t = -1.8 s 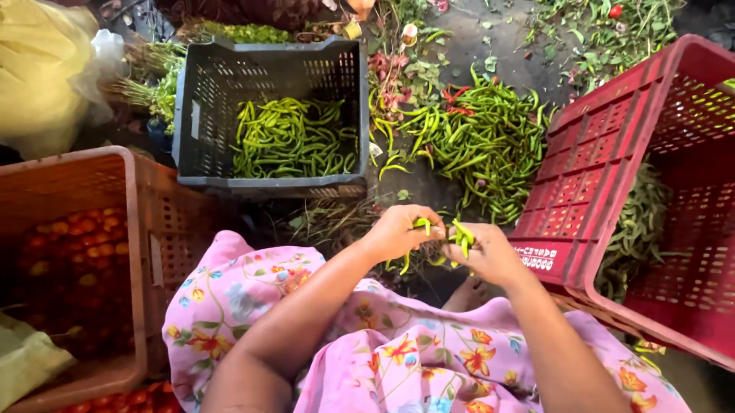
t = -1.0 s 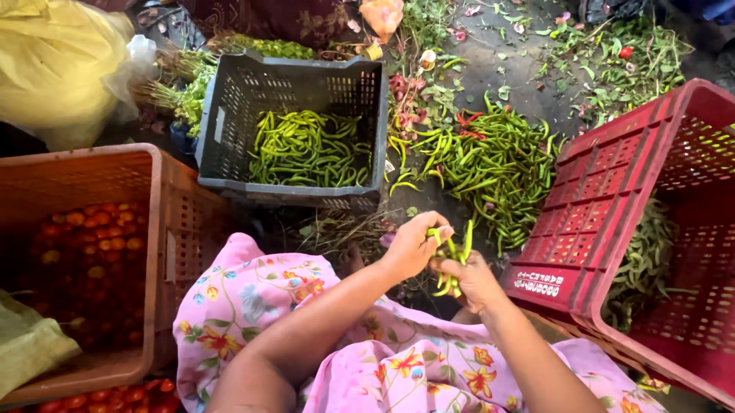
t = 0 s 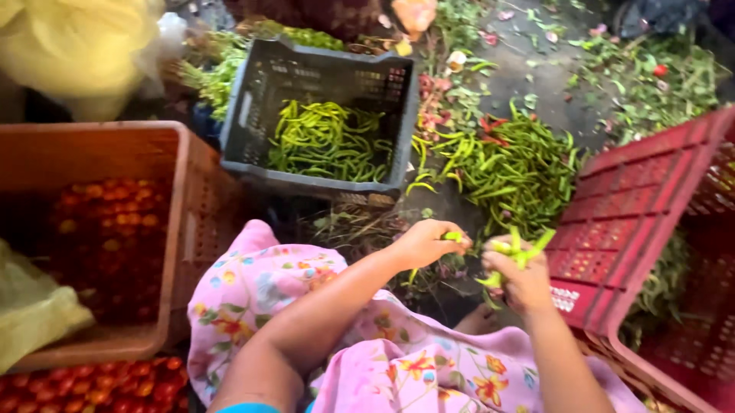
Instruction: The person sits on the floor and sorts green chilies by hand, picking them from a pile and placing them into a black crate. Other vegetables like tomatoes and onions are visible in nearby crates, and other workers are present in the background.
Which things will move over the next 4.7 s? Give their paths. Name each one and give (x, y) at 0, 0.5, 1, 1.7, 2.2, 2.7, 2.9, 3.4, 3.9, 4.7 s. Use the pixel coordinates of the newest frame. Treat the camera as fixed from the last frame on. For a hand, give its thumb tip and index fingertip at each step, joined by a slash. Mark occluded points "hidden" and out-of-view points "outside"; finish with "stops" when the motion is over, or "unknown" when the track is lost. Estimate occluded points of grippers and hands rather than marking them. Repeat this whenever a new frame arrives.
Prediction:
handful of green chilies: (512, 255) (481, 249) (508, 246) (506, 247) (461, 251) (467, 228) (450, 133) hidden hidden hidden
left hand: (462, 250)/(466, 246) (459, 259)/(463, 253) (461, 249)/(463, 241) (456, 212)/(458, 217) (436, 231)/(441, 226) (438, 226)/(440, 230) (425, 231)/(426, 229) (424, 253)/(420, 244) stops
right hand: (487, 253)/(488, 243) (466, 254)/(466, 244) (488, 243)/(492, 241) (482, 240)/(483, 240) (448, 260)/(450, 254) (469, 229)/(465, 217) (433, 157)/(448, 128) (472, 233)/(484, 234) (452, 240)/(456, 232) (492, 222)/(528, 214)

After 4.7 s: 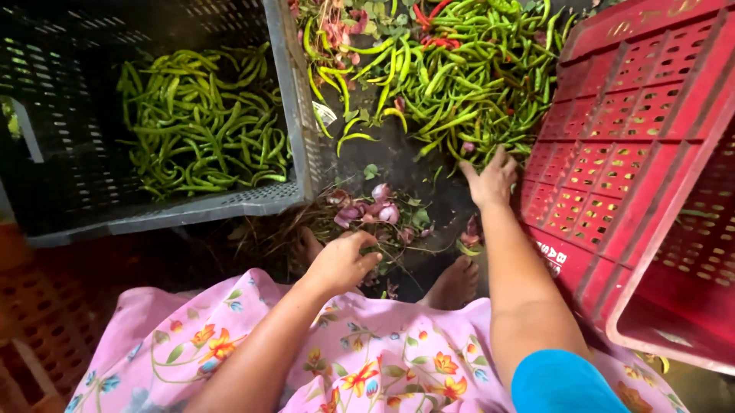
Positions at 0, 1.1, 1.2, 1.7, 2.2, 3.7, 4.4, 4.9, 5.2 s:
handful of green chilies with stems: hidden (512, 142) (531, 135) (459, 243) (452, 259) (419, 264) (424, 282) (390, 271) (345, 259)
long pale green pod: hidden (510, 110) (528, 102) (459, 200) (487, 213) (457, 248) (475, 204) hidden hidden
left hand: (378, 259)/(372, 243) (401, 237)/(401, 226) (416, 232)/(421, 222) (398, 225)/(451, 191) (405, 246)/(401, 190) (444, 281)/(443, 260) (449, 289)/(446, 282) (389, 246)/(394, 242) (348, 227)/(357, 232)
right hand: (463, 166)/(505, 145) (503, 148)/(505, 131) (520, 144)/(523, 124) (470, 264)/(467, 234) (468, 284)/(462, 253) (488, 230)/(478, 224) (510, 191)/(496, 189) (424, 306)/(420, 290) (521, 286)/(519, 261)

